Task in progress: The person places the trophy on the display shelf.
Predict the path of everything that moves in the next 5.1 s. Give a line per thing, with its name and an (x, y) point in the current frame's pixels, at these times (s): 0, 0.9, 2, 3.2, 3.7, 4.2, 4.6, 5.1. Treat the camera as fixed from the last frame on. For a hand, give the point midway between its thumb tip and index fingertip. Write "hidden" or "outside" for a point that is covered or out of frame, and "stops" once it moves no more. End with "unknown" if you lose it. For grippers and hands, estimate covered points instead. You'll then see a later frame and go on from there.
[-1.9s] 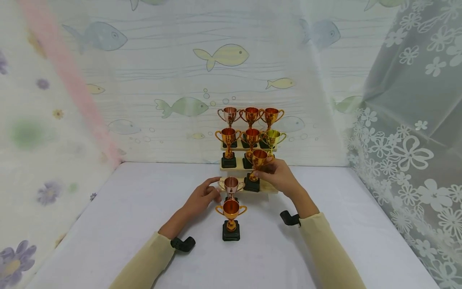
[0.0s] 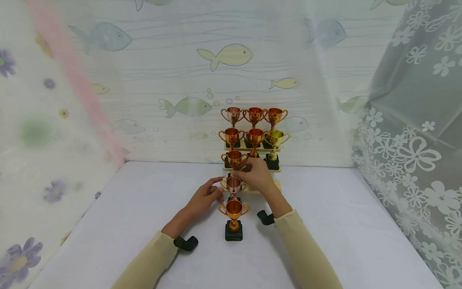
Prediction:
small rose-silver trophy: (234, 195) (234, 195) (234, 195) (234, 196) (237, 194) (242, 189) (247, 184) (253, 178)
right hand: (232, 171) (235, 169) (240, 191) (234, 196) (236, 196) (240, 191) (245, 188) (251, 182)

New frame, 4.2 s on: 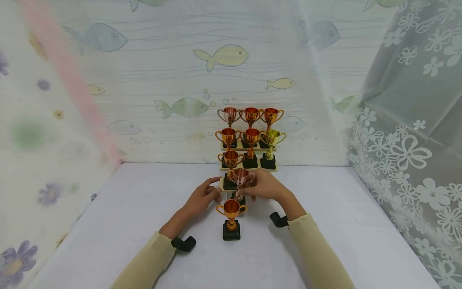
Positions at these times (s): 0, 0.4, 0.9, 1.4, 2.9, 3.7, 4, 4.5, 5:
small rose-silver trophy: (239, 189) (244, 184) (249, 178) (253, 173) stops
right hand: (237, 191) (243, 188) (248, 181) (251, 175) (251, 173) (256, 183) (254, 198) (240, 208) (232, 218)

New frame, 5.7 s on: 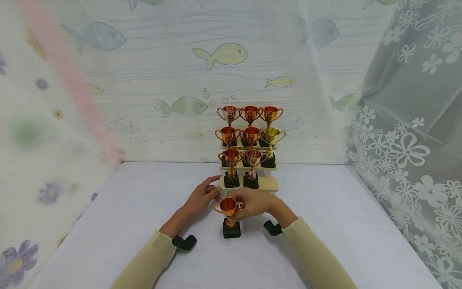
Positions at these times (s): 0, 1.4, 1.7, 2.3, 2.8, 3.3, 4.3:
small orange-gold trophy: (230, 218) (253, 203) (258, 198) (267, 190) (269, 184) (274, 174) (273, 171)
right hand: (226, 217) (251, 202) (257, 198) (264, 189) (266, 184) (271, 176) (271, 171)

